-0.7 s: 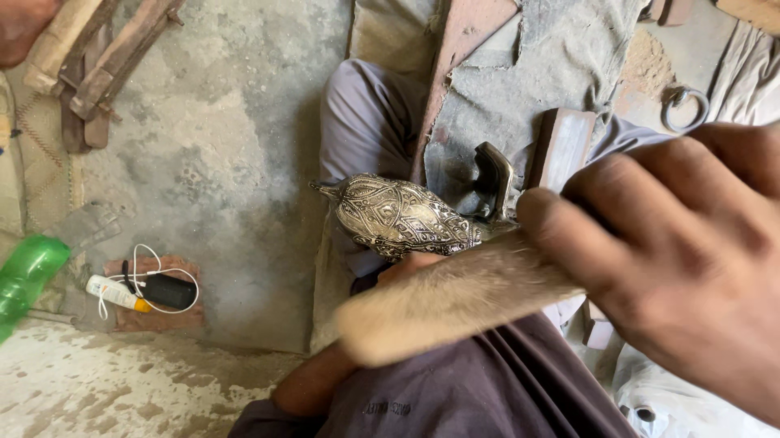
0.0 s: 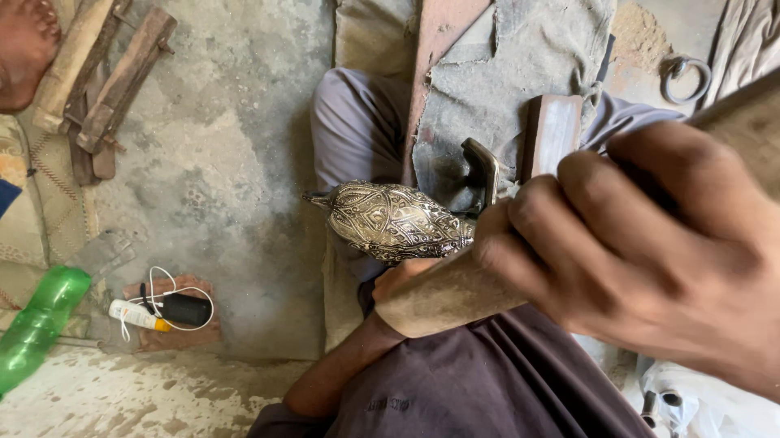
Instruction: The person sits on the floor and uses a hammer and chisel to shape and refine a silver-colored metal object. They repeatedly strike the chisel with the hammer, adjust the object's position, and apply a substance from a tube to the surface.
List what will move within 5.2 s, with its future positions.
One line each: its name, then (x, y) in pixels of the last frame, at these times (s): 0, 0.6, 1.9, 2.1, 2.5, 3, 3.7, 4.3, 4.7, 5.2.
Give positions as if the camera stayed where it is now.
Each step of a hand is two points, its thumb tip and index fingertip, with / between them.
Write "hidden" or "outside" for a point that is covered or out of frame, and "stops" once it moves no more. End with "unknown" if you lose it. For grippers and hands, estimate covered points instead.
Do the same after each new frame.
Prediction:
wooden mallet stick: (597, 219) (556, 259) (604, 262) (606, 252) (565, 261) (539, 267) stops
white tube with yellow cap: (138, 315) (138, 315) (138, 315) (138, 315) (129, 308) (247, 278) (660, 174) (640, 100) (669, 130) (643, 139)
wooden-handled chisel: hidden hidden hidden hidden hidden hidden (523, 158) (564, 217) (568, 218) (481, 151)
left hand: (458, 276)/(451, 267) (454, 285)/(449, 275) (157, 296)/(122, 305) (161, 279)/(140, 284) (151, 301)/(132, 314) (106, 258)/(81, 267) (536, 171)/(563, 114) (567, 179)/(569, 157) (581, 199)/(593, 157) (455, 118)/(497, 82)
right hand: (551, 227)/(525, 208) (515, 245)/(507, 216) (585, 261)/(610, 261) (575, 269)/(607, 272) (552, 272)/(600, 264) (605, 252)/(632, 245) (629, 199)/(633, 177) (633, 179)/(685, 141) (604, 161)/(636, 119) (605, 146)/(625, 126)

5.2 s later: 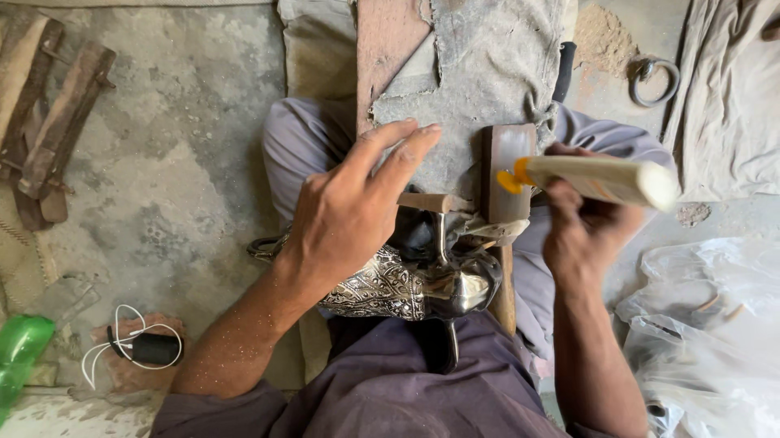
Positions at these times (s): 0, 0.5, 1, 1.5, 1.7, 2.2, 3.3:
white tube with yellow cap: (591, 179) (578, 121) (520, 115) (457, 113) (428, 120) (200, 127) hidden
wooden-handled chisel: (420, 201) (489, 225) (438, 176) (398, 206) (362, 227) (226, 247) (491, 111)
left hand: (392, 165)/(429, 130) (468, 182)/(516, 165) (465, 220)/(480, 152) (401, 193)/(432, 162) (365, 220)/(398, 189) (233, 230)/(226, 215) (482, 117)/(475, 103)
right hand: (556, 180)/(577, 156) (570, 130)/(626, 81) (506, 116)/(587, 44) (431, 118)/(515, 38) (388, 127)/(484, 34) (403, 155)/(492, 36) (526, 241)/(501, 191)

